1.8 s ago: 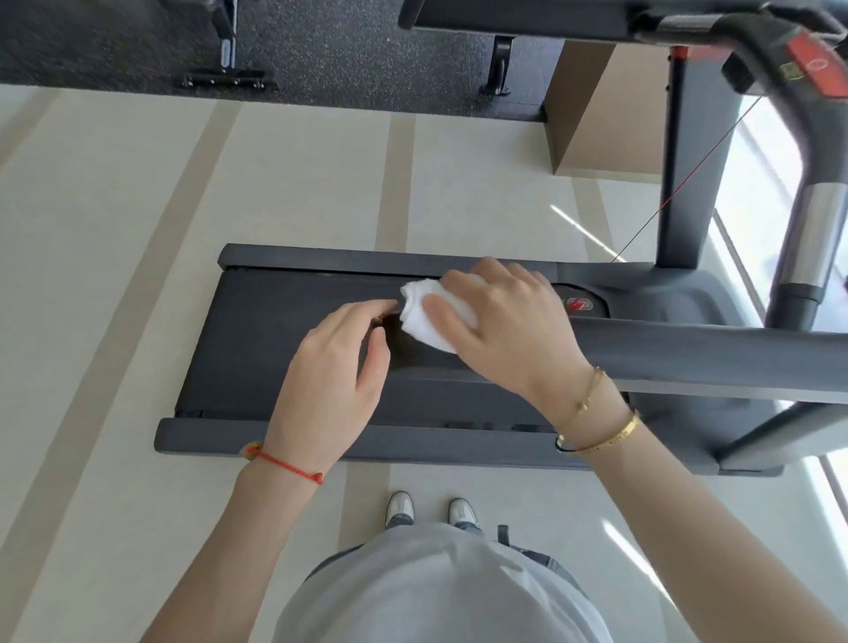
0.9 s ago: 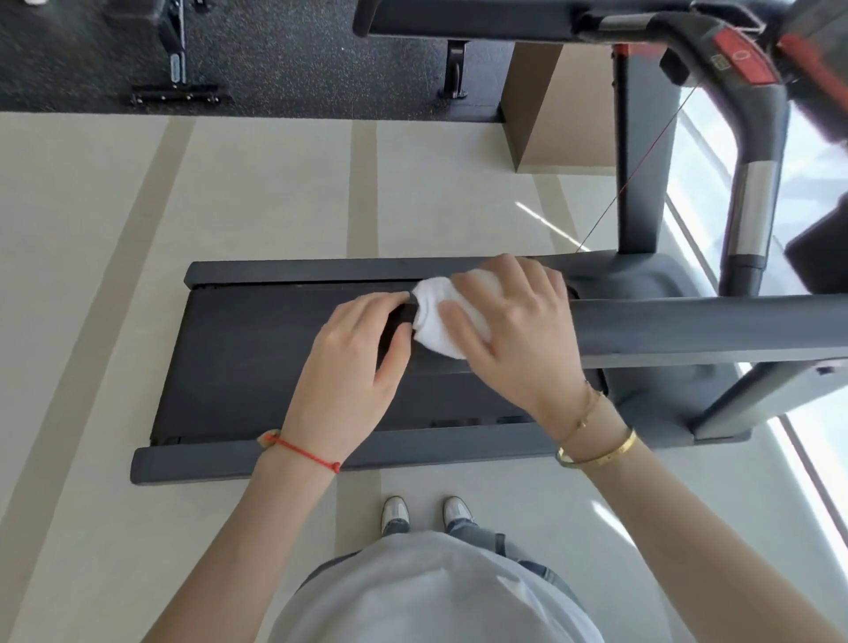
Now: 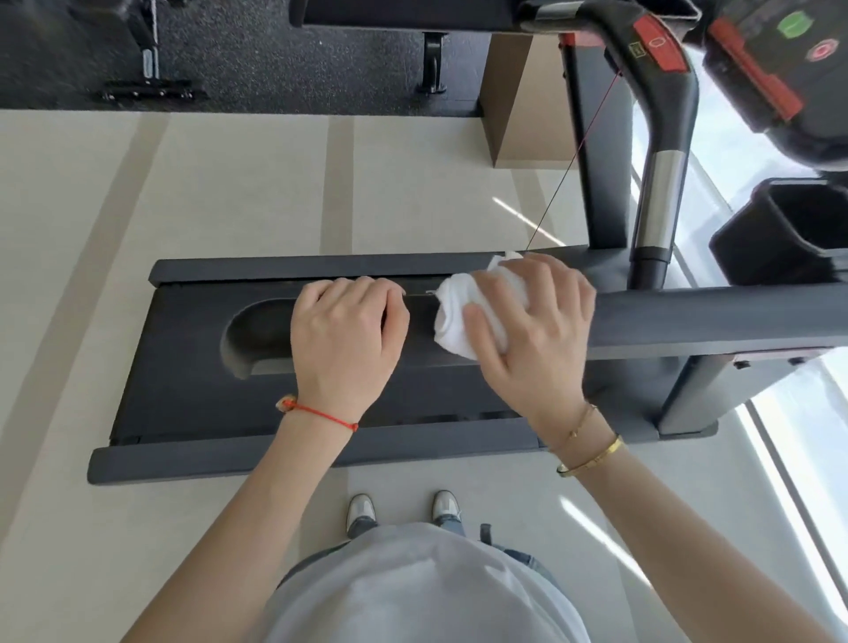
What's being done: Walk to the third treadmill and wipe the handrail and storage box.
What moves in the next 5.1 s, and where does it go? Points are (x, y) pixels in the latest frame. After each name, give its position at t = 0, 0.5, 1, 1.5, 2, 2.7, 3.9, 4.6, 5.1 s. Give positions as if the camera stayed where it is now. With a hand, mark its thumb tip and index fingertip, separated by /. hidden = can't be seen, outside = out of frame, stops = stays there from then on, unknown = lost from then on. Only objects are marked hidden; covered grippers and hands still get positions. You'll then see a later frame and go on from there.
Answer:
white cleaning cloth: (473, 310) (462, 307) (441, 310) (487, 304) (508, 315) (558, 315) (482, 313) (625, 305) (780, 301)
left hand: (380, 282)/(391, 301) (382, 283)/(388, 299) (378, 283)/(383, 301) (382, 282)/(392, 297) (449, 296)/(457, 307) (419, 290)/(427, 299) (415, 291)/(419, 301) (487, 290)/(486, 292) (668, 290)/(659, 292)
right hand: (482, 295)/(487, 276) (468, 293)/(478, 257) (446, 297)/(459, 265) (505, 286)/(518, 273) (523, 308)/(528, 283) (555, 322)/(575, 279) (489, 313)/(489, 267) (639, 294)/(652, 276) (800, 293)/(807, 277)

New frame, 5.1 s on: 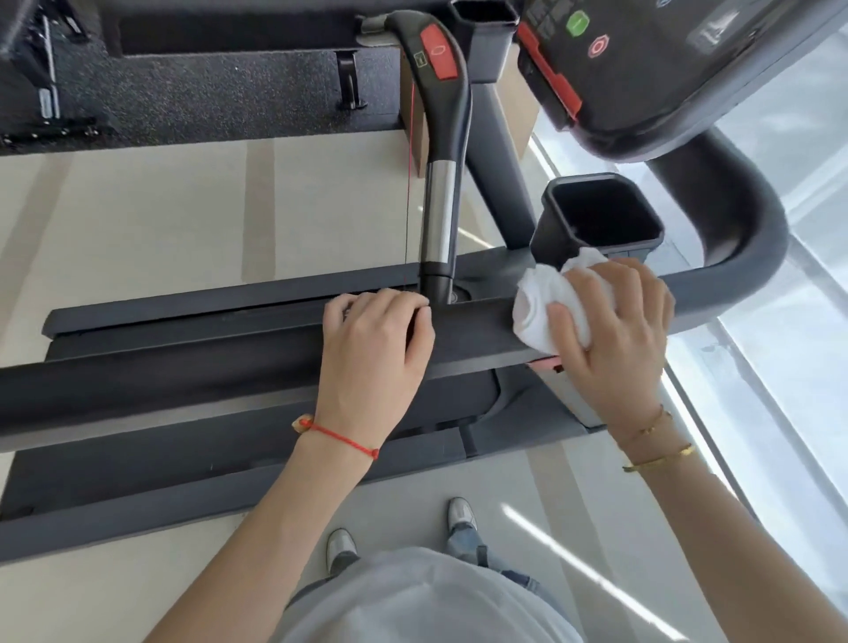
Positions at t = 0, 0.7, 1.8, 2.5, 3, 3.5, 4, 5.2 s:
white cleaning cloth: (551, 304) (566, 306) (473, 324) (327, 347) (384, 327) (554, 265) (626, 212) (615, 202)
left hand: (416, 308)/(422, 310) (464, 296)/(467, 301) (344, 315)/(355, 317) (273, 337)/(293, 333) (293, 330)/(306, 324) (439, 270)/(450, 264) (568, 186)/(553, 171) (562, 200)/(551, 191)
right hand: (561, 295)/(574, 276) (572, 297)/(581, 272) (477, 315)/(478, 280) (321, 341)/(338, 302) (380, 312)/(397, 291) (560, 263)/(563, 220) (623, 211)/(638, 177) (626, 200)/(613, 164)

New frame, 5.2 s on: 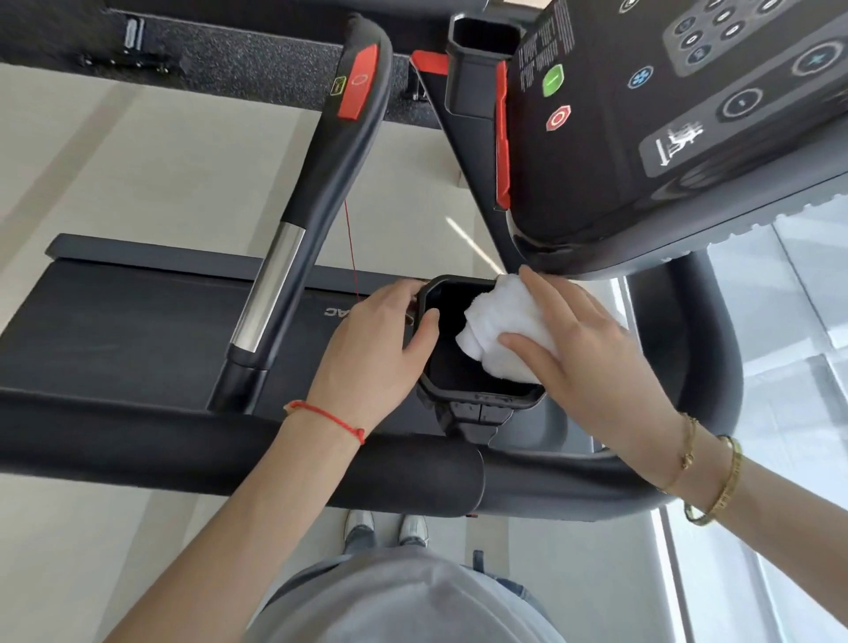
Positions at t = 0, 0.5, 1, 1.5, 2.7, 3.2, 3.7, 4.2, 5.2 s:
white cleaning cloth: (504, 327) (518, 327) (512, 311) (508, 330) (445, 301) (468, 305) (509, 317) (519, 337) (534, 373)
left hand: (432, 308)/(434, 289) (432, 308)/(432, 295) (433, 308)/(433, 294) (427, 303)/(434, 291) (411, 307)/(421, 319) (425, 307)/(435, 283) (423, 305)/(431, 287) (426, 306)/(434, 287) (421, 301)/(432, 287)
right hand: (504, 334)/(525, 275) (507, 332)/(543, 330) (505, 313)/(527, 293) (513, 351)/(532, 290) (442, 292)/(455, 259) (501, 326)/(490, 252) (505, 321)/(537, 303) (513, 355)/(538, 340) (550, 392)/(536, 326)

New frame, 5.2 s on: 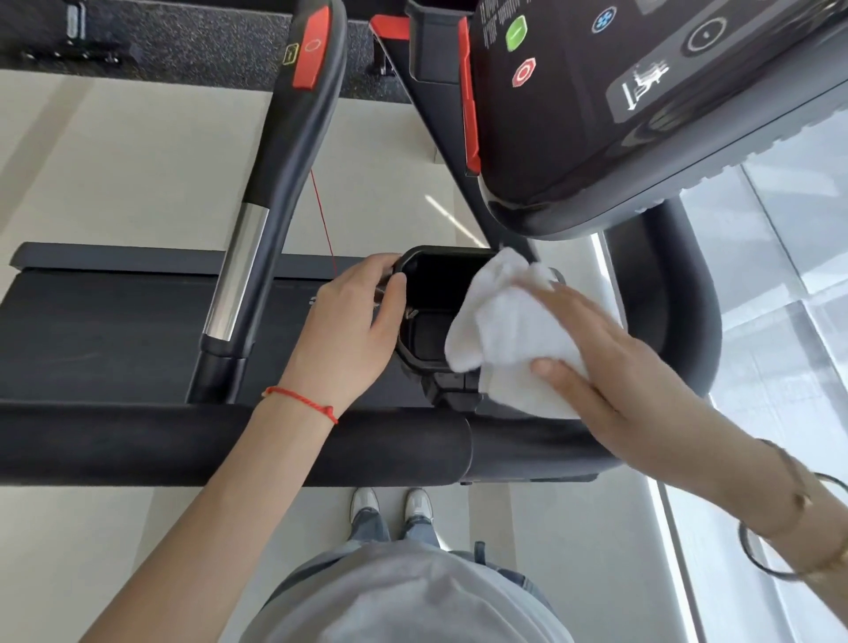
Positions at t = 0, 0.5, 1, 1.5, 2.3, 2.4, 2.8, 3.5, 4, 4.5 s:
white cleaning cloth: (513, 334) (476, 371) (447, 371) (427, 369) (529, 341) (554, 325) (508, 305) (507, 336) (487, 306) (433, 274)
right hand: (529, 351)/(512, 288) (475, 392)/(463, 347) (448, 386)/(455, 352) (415, 376)/(438, 346) (528, 339)/(546, 309) (552, 321)/(578, 290) (490, 277)/(524, 279) (491, 325)/(521, 323) (482, 317)/(498, 263) (428, 277)/(430, 230)

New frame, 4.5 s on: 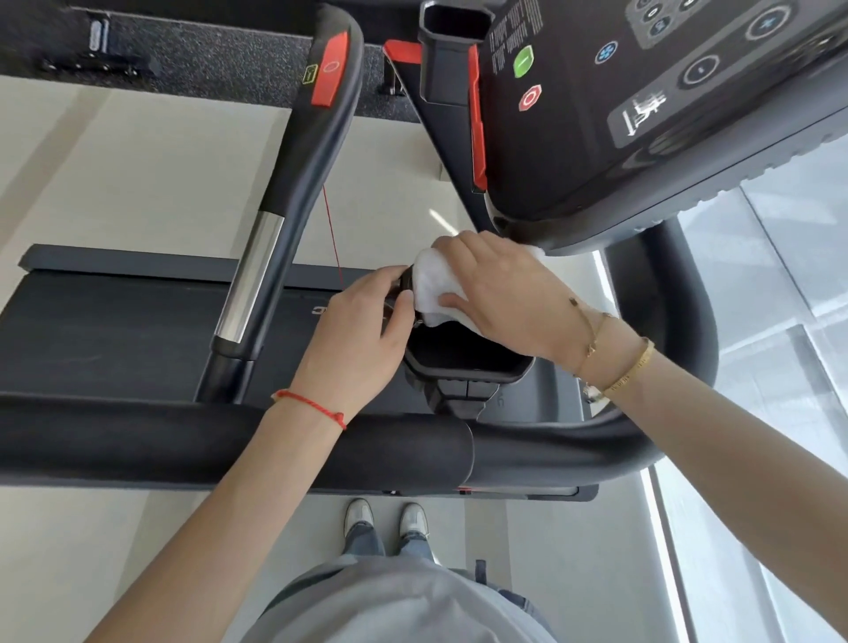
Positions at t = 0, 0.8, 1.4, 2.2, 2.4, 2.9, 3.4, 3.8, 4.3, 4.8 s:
white cleaning cloth: (441, 285) (468, 293) (512, 344) (496, 318) (475, 306) (468, 299) (469, 303) (441, 297) (499, 329) (503, 349)
right hand: (436, 287)/(439, 243) (468, 298)/(490, 241) (501, 331)/(531, 309) (491, 313)/(507, 250) (475, 302)/(463, 239) (471, 292)/(461, 255) (484, 301)/(463, 258) (462, 284)/(438, 255) (501, 322)/(524, 304) (500, 338)/(527, 359)

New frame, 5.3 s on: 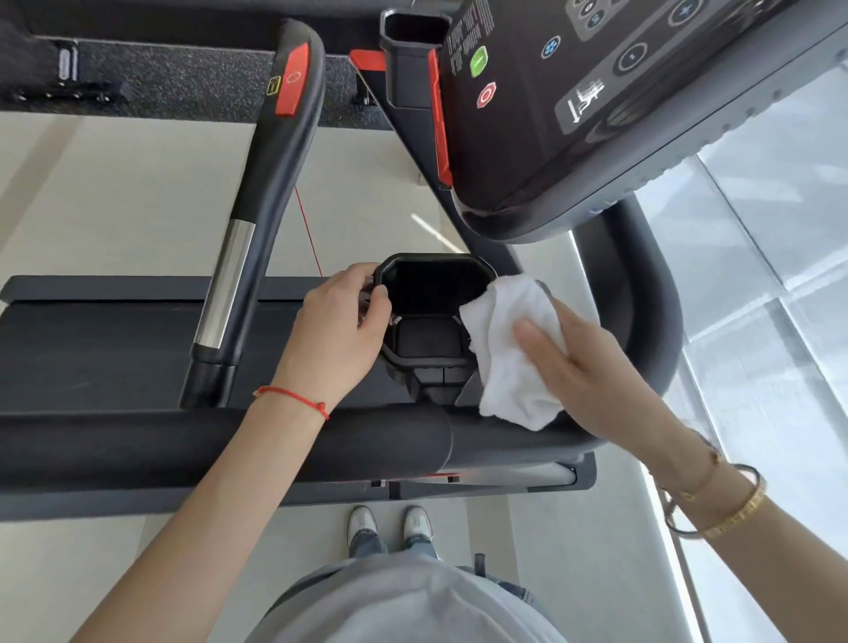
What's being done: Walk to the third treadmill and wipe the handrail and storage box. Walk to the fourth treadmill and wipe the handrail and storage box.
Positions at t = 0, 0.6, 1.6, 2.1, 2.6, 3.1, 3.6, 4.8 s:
white cleaning cloth: (511, 349) (457, 372) (447, 384) (394, 419) (145, 440) outside outside outside
left hand: (378, 281)/(387, 265) (365, 273)/(386, 284) (322, 389)/(332, 368) (233, 427)/(246, 404) (9, 448)/(47, 412) outside outside unknown
right hand: (512, 321)/(505, 326) (436, 399)/(440, 376) (418, 432)/(394, 372) (383, 464)/(380, 351) (105, 479)/(170, 387) outside outside outside

